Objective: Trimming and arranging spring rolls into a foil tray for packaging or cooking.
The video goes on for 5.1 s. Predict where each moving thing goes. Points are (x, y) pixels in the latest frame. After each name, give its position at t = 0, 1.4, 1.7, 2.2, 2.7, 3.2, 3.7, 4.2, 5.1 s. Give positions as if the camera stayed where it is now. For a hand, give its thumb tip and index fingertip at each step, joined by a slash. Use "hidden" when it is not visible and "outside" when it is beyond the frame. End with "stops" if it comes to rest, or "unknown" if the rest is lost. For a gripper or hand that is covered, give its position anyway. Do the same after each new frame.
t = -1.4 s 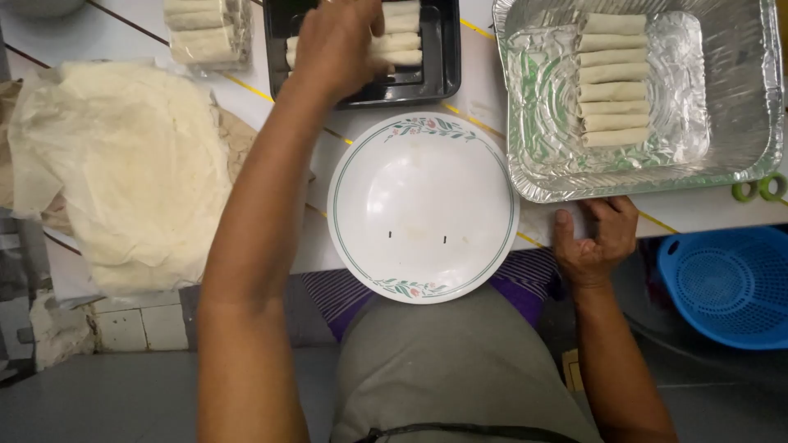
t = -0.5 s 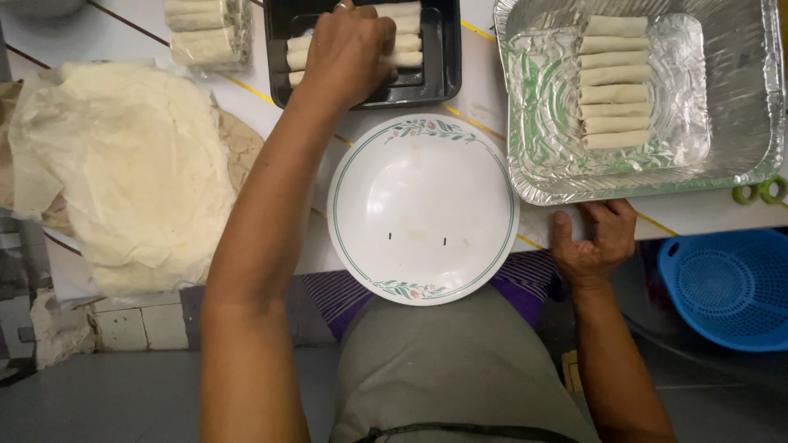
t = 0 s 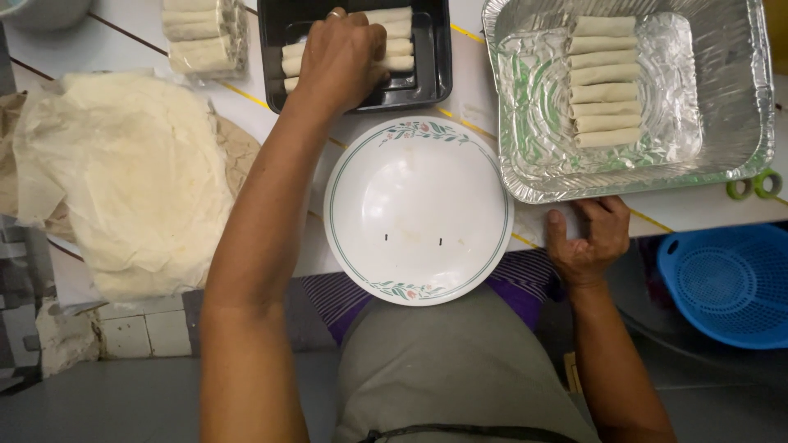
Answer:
spring roll with a ragged end: (394, 63) (399, 183) (401, 199) (413, 218) (409, 225) (412, 227) (410, 225) (414, 222) (388, 126)
left hand: (377, 73)/(371, 58) (404, 189)/(397, 166) (408, 205)/(399, 184) (420, 227)/(411, 202) (418, 230)/(415, 209) (421, 234)/(418, 211) (421, 230)/(418, 207) (421, 233)/(421, 207) (387, 138)/(380, 113)
right hand: (555, 210)/(577, 202) (550, 219)/(574, 206) (550, 235)/(572, 218) (459, 233)/(463, 222) (430, 231)/(433, 217) (430, 227)/(430, 221) (425, 220)/(429, 215) (424, 229)/(451, 177) (498, 243)/(525, 222)

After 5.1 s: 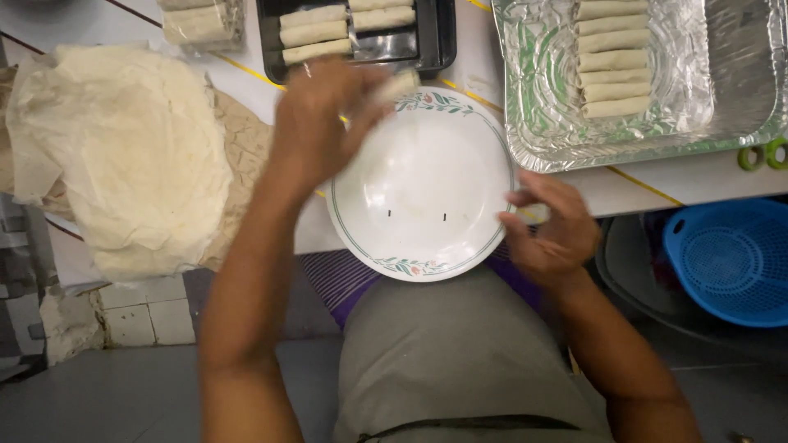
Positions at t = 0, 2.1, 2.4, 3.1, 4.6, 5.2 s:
green-handled scissors: (763, 154) (763, 154) (763, 154) (763, 154) (747, 176) (752, 194)
spring roll with a ragged end: (392, 90) (386, 37) (386, 37) (402, 39) (369, 134) (406, 184)
right hand: (505, 211)/(533, 186) (619, 170)/(639, 161) (620, 170)/(637, 165) (624, 172)/(648, 161) (734, 191)/(765, 192) (708, 228)/(736, 217)

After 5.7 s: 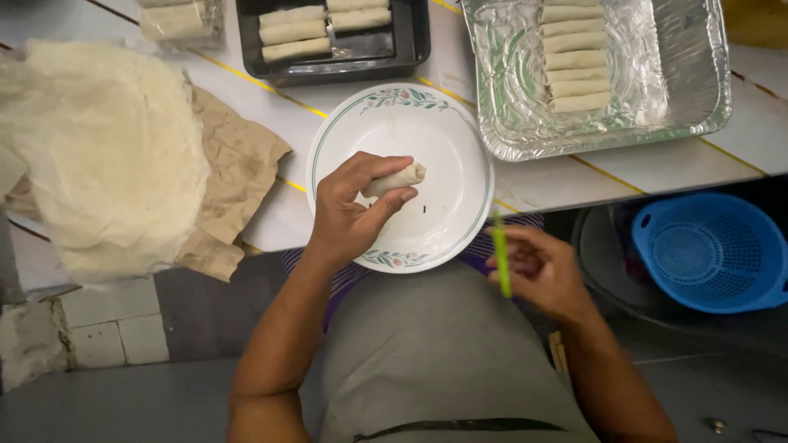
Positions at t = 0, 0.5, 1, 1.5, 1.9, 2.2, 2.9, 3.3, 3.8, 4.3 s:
green-handled scissors: (500, 244) (447, 225) (439, 224) (436, 225) (437, 225) (437, 225) (439, 226) (487, 231) (737, 174) (729, 154)
spring roll with a ragged end: (395, 180) (382, 182) (381, 185) (381, 187) (380, 189) (380, 190) (380, 193) (372, 184) (350, 88) (381, 34)
left hand: (412, 191)/(409, 161) (401, 191)/(401, 162) (398, 194)/(403, 165) (398, 196)/(403, 171) (396, 196)/(403, 172) (395, 195)/(405, 171) (393, 196)/(402, 175) (385, 192)/(388, 168) (360, 100)/(352, 81) (375, 48)/(380, 25)
right hand: (495, 279)/(499, 230) (452, 280)/(447, 229) (446, 276)/(439, 232) (446, 276)/(436, 233) (445, 275)/(436, 235) (445, 276)/(434, 235) (440, 274)/(432, 236) (473, 264)/(477, 221) (690, 182)/(726, 171) (696, 161)/(725, 151)

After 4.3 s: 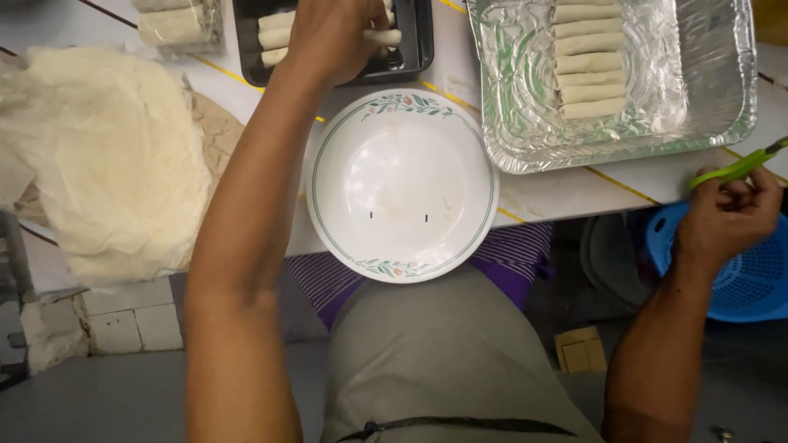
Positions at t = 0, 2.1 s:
green-handled scissors: (749, 165) (744, 149)
spring roll with a ragged end: (380, 38) (361, 31)
left hand: (375, 52)/(380, 29) outside
right hand: (713, 170)/(745, 162) (736, 161)/(754, 176)

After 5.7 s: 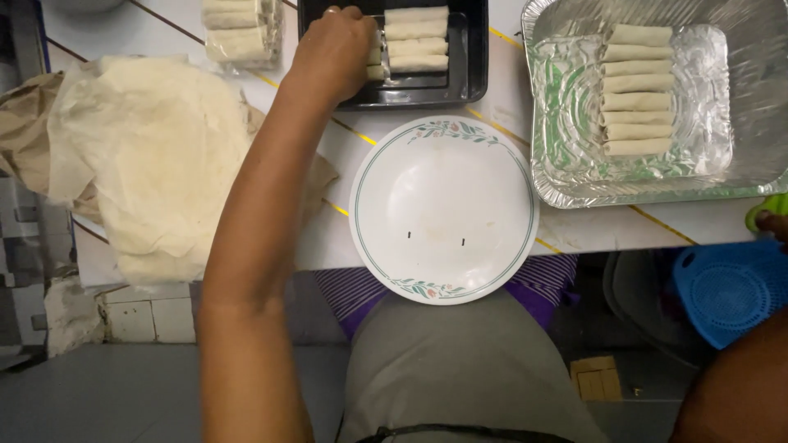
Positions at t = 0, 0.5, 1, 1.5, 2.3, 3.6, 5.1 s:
pale spring roll: (640, 36) (640, 36) (640, 36) (640, 36) (640, 36) (640, 36) (663, 14)
left hand: (340, 59)/(360, 48) (330, 55)/(354, 52) (377, 94)/(372, 37) (366, 82)/(362, 48) (362, 92)/(365, 46) (282, 67)/(288, 45) (255, 99)/(246, 71)

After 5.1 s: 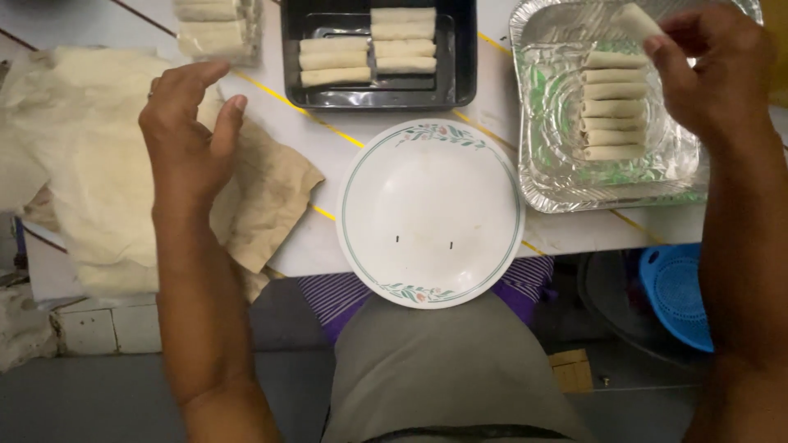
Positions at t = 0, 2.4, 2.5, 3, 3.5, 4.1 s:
pale spring roll: (642, 25) (322, 23) (320, 24) (321, 28) (321, 28) (331, 28)
left hand: (236, 98)/(226, 69) (316, 224)/(299, 213) stops
right hand: (645, 36)/(655, 32) (353, 22)/(364, 34) (350, 21)/(362, 31) (346, 28)/(351, 27) (339, 31)/(344, 29) (347, 32)/(347, 35)

